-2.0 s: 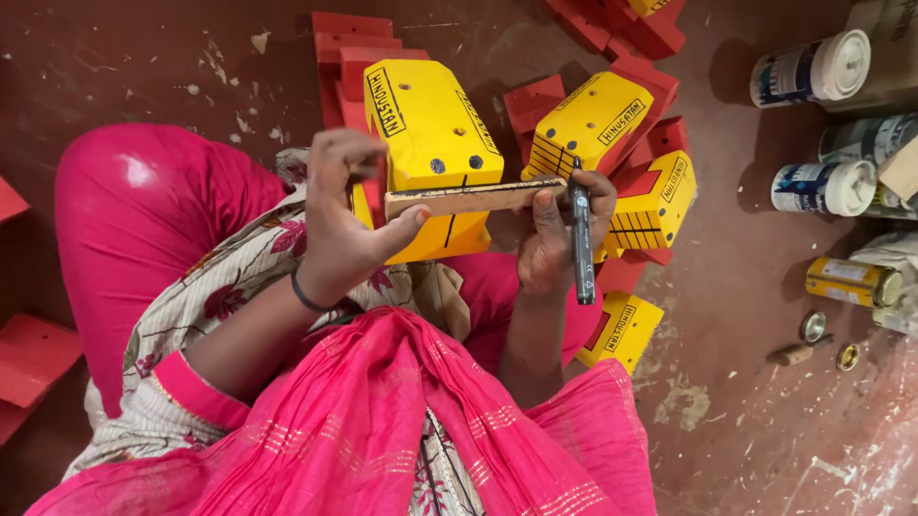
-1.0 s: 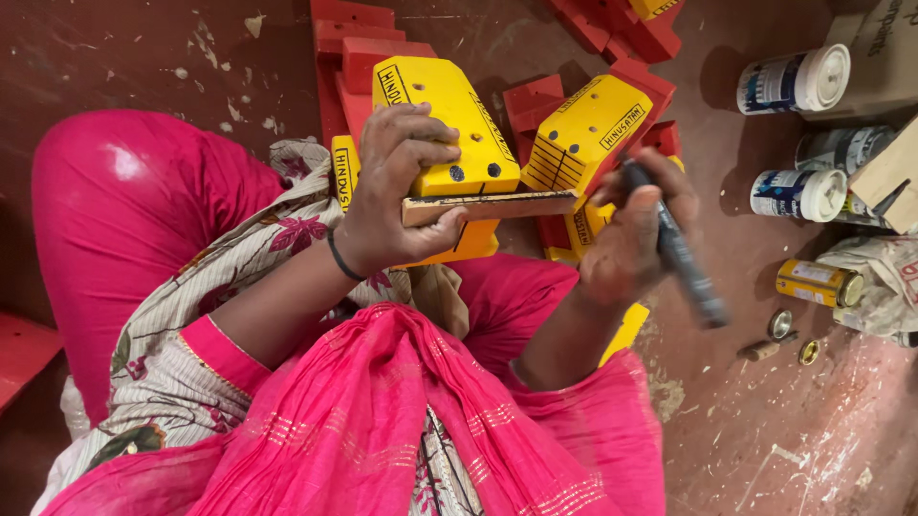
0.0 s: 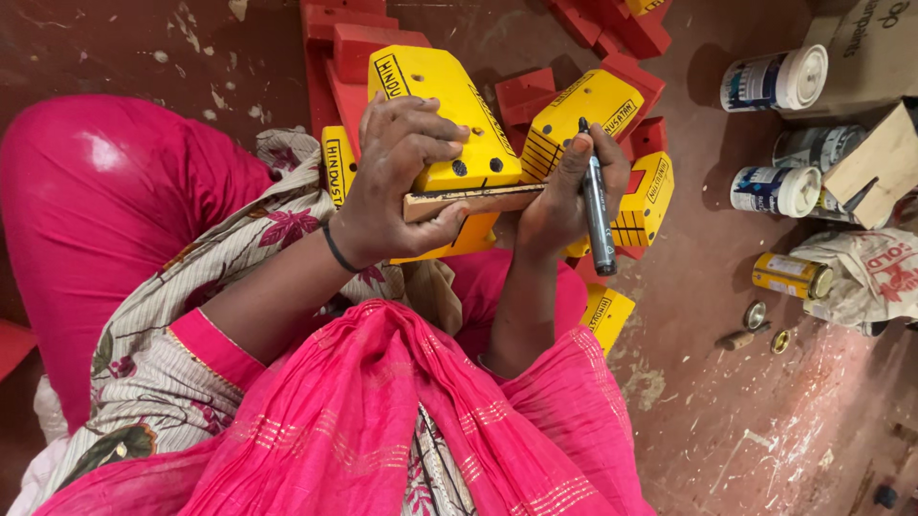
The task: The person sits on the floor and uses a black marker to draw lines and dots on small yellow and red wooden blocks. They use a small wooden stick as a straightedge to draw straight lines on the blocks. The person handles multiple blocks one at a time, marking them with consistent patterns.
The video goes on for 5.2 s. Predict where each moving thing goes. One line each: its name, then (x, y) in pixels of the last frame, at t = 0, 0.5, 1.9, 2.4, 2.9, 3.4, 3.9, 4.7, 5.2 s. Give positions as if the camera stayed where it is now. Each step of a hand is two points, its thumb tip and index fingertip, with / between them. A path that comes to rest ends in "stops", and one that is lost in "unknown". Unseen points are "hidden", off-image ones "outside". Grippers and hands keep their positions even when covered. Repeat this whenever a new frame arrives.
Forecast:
black marker: (595, 201) (597, 201) (545, 190) (481, 213) (536, 200) (528, 206) (576, 197) (554, 194) (612, 224)
flat wooden stick: (485, 199) (487, 200) (451, 231) (391, 239) (433, 231) (429, 234) (441, 227) (455, 222) (463, 219)
yellow and red wooden toy truck block: (436, 132) (436, 130) (397, 160) (386, 161) (379, 158) (373, 159) (380, 155) (393, 145) (396, 139)
left hand: (462, 206)/(451, 155) (463, 210)/(453, 153) (436, 238)/(421, 185) (427, 234)/(410, 187) (419, 236)/(399, 185) (413, 235)/(392, 183) (415, 232)/(399, 180) (421, 227)/(404, 166) (427, 218)/(408, 159)
right hand: (583, 146)/(594, 133) (581, 147)/(594, 134) (466, 214)/(485, 202) (407, 229)/(422, 215) (462, 218)/(476, 205) (454, 223)/(469, 210) (556, 171)/(561, 146) (529, 160)/(537, 145) (578, 184)/(580, 165)

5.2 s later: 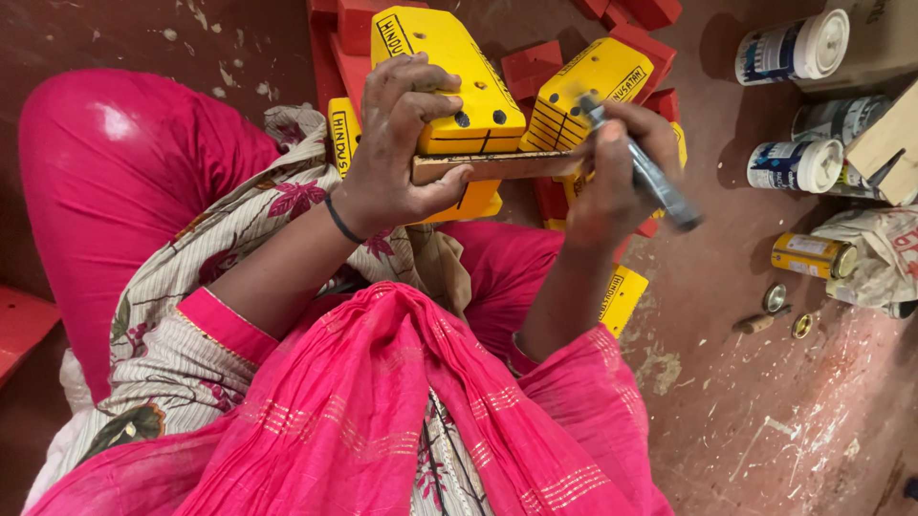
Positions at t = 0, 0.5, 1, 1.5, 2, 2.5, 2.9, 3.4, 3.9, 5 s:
black marker: (638, 165) (531, 129) (565, 115) (554, 121) (562, 122) (626, 132) (593, 133) (598, 132) (637, 155) (536, 130)
flat wooden stick: (498, 166) (445, 164) (482, 157) (473, 157) (473, 156) (490, 148) (496, 155) (500, 157) (503, 153) (474, 157)
yellow and red wooden toy truck block: (438, 90) (434, 80) (430, 78) (426, 77) (424, 74) (435, 70) (446, 68) (451, 66) (452, 65) (444, 66)
left hand: (463, 168)/(450, 107) (471, 165)/(452, 98) (459, 160)/(444, 95) (452, 158)/(435, 91) (450, 156)/(433, 88) (452, 152)/(439, 76) (458, 163)/(435, 63) (470, 156)/(436, 68) (473, 154)/(439, 66) (456, 150)/(429, 66)
right hand: (606, 126)/(608, 111) (472, 131)/(492, 128) (509, 126)/(529, 119) (489, 127)/(514, 126) (503, 128)/(524, 124) (624, 110)/(628, 86) (579, 114)/(593, 97) (589, 112)/(599, 98) (618, 133)/(617, 112) (486, 121)/(498, 124)

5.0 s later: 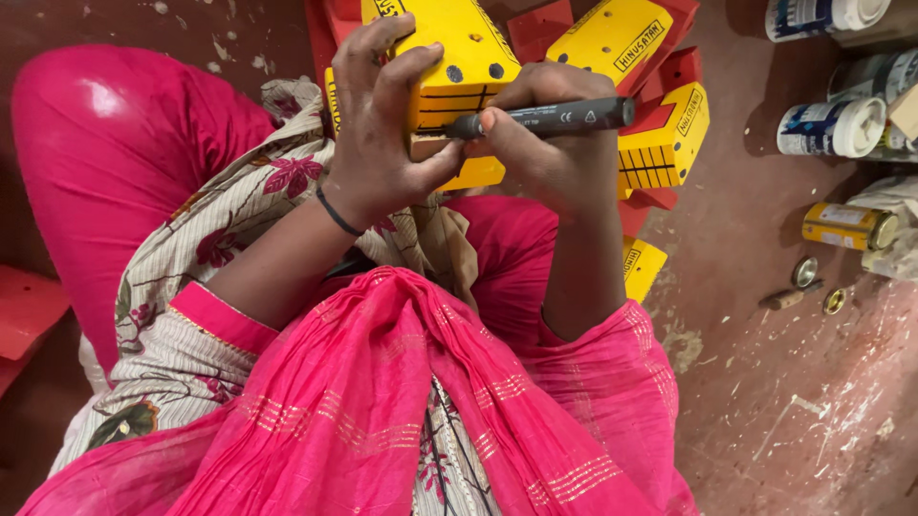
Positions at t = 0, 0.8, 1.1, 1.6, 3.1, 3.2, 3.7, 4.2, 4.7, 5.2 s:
black marker: (534, 120) (578, 114) (570, 127) (578, 120) (539, 136) (556, 130) (551, 140) (521, 144) (599, 129) (554, 126)
flat wooden stick: (476, 148) (485, 145) (486, 155) (486, 154) (479, 158) (484, 157) (479, 158) (470, 161) (485, 154) (476, 167)
yellow and red wooden toy truck block: (443, 59) (440, 65) (442, 65) (444, 64) (446, 69) (446, 67) (444, 72) (443, 73) stops
left hand: (459, 141)/(427, 60) (455, 147)/(416, 57) (455, 157)/(409, 58) (460, 154)/(410, 57) (457, 157)/(405, 62) (455, 157)/(406, 61) (454, 156)/(404, 64) (449, 155)/(402, 63) (447, 157)/(402, 67) (447, 168)/(382, 73)
right hand: (483, 114)/(496, 115) (565, 98)/(577, 80) (554, 111)/(569, 93) (563, 102)/(587, 81) (495, 126)/(509, 127) (509, 122)/(525, 126) (512, 129)/(525, 133) (486, 137)/(499, 138) (599, 116)/(604, 87) (542, 107)/(554, 95)

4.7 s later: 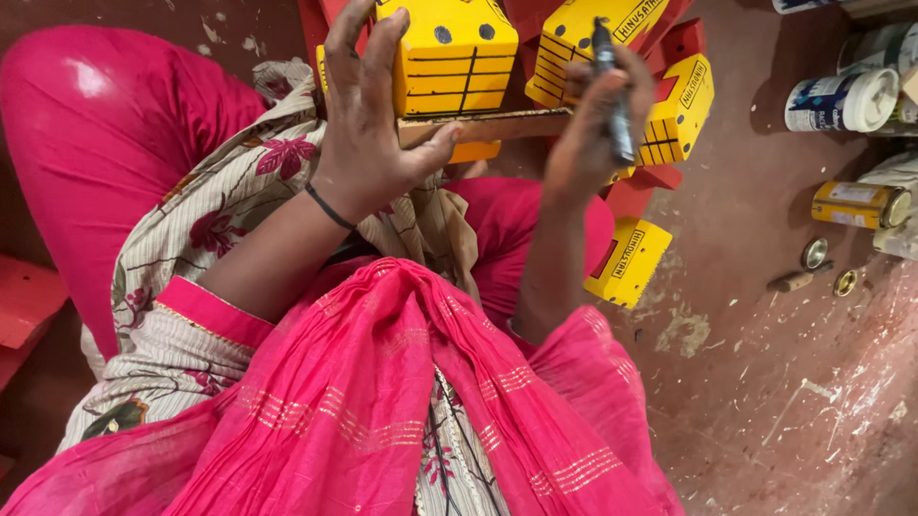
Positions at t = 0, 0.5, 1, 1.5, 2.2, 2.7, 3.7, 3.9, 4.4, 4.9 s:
black marker: (612, 95) (562, 95) (561, 95) (559, 84) (517, 114) (498, 99) (632, 109) (595, 120) (563, 131) (557, 130)
flat wooden stick: (488, 126) (477, 142) (474, 143) (471, 135) (460, 137) (424, 139) (478, 135) (477, 136) (472, 157) (465, 159)
yellow and red wooden toy truck block: (440, 40) (442, 42) (441, 46) (441, 39) (448, 34) (448, 43) (443, 44) (441, 48) (432, 58) (432, 58)
left hand: (446, 132)/(393, 27) (446, 145)/(372, 36) (441, 147)/(379, 21) (439, 138)/(387, 15) (449, 135)/(395, 9) (451, 137)/(398, 17) (442, 135)/(390, 20) (440, 136)/(388, 21) (438, 168)/(378, 90) (431, 182)/(406, 161)
right hand: (613, 79)/(618, 48) (549, 73)/(562, 60) (545, 75)/(562, 61) (546, 62)/(558, 46) (483, 100)/(489, 102) (460, 97)/(469, 101) (611, 81)/(610, 84) (595, 104)/(600, 78) (555, 117)/(567, 98) (548, 119)/(563, 100)

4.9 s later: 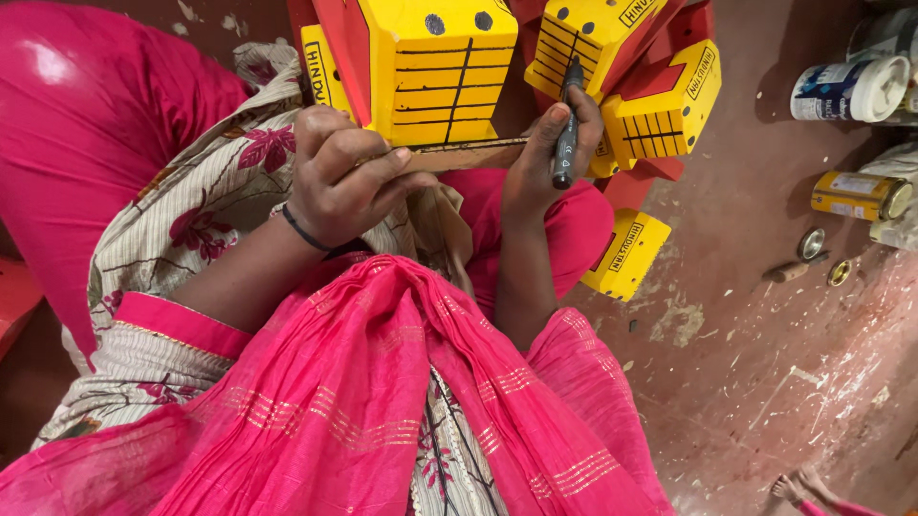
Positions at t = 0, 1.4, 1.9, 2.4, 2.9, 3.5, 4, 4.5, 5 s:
black marker: (568, 123) (545, 152) (506, 145) (489, 146) (491, 137) (479, 126) (503, 120) (519, 125) (495, 134)
flat wooden stick: (468, 155) (444, 152) (431, 154) (418, 155) (418, 152) (414, 152) (426, 153) (430, 152) (418, 155)
left hand: (430, 181)/(402, 159) (416, 173)/(400, 148) (414, 176)/(398, 149) (421, 170)/(386, 151) (419, 170)/(372, 153) (418, 170)/(370, 154) (418, 173)/(372, 152) (413, 172)/(368, 154) (413, 168)/(365, 155)
right hand: (559, 111)/(574, 89) (510, 145)/(520, 129) (461, 142)/(470, 131) (443, 141)/(453, 124) (446, 131)/(456, 120) (429, 124)/(438, 119) (451, 119)/(461, 117) (467, 122)/(477, 114) (442, 128)/(451, 123)

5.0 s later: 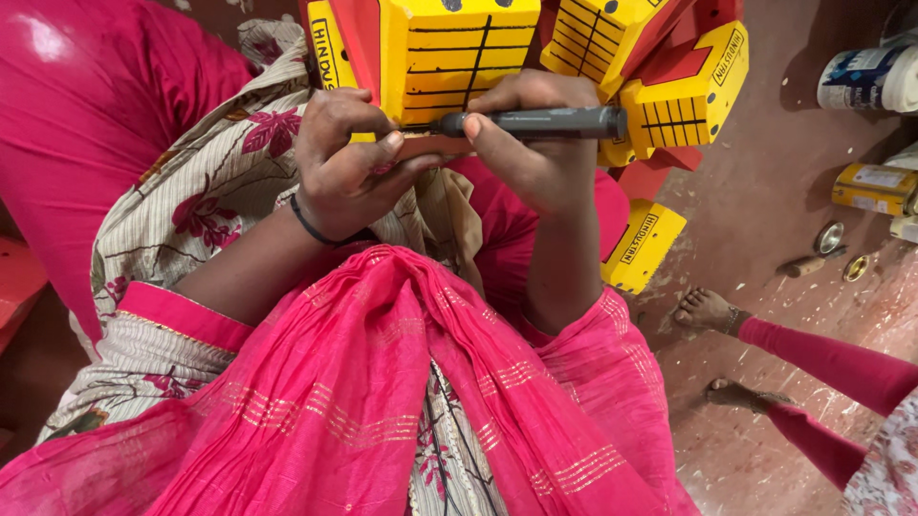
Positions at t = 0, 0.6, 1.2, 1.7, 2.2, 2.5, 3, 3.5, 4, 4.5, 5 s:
black marker: (528, 125) (559, 127) (643, 130) (567, 142) (486, 245) (490, 239) (538, 59) (509, 3) outside outside outside
flat wooden stick: (445, 145) (457, 143) (475, 138) (470, 139) (413, 223) (414, 209) (211, 154) (105, 137) (1, 131) outside hidden
yellow and red wooden toy truck block: (449, 32) (449, 32) (449, 32) (449, 32) (449, 32) (449, 32) outside outside outside outside outside
left hand: (437, 159)/(390, 145) (442, 164)/(394, 145) (441, 164)/(395, 145) (439, 159)/(397, 139) (409, 235)/(393, 180) (351, 178)/(359, 126) outside outside outside outside unknown
right hand: (472, 118)/(482, 112) (502, 119)/(513, 111) (600, 106)/(610, 99) (543, 134)/(569, 103) (463, 232)/(486, 212) (460, 222)/(490, 203) (430, 52)/outside (368, 9)/outside outside unknown

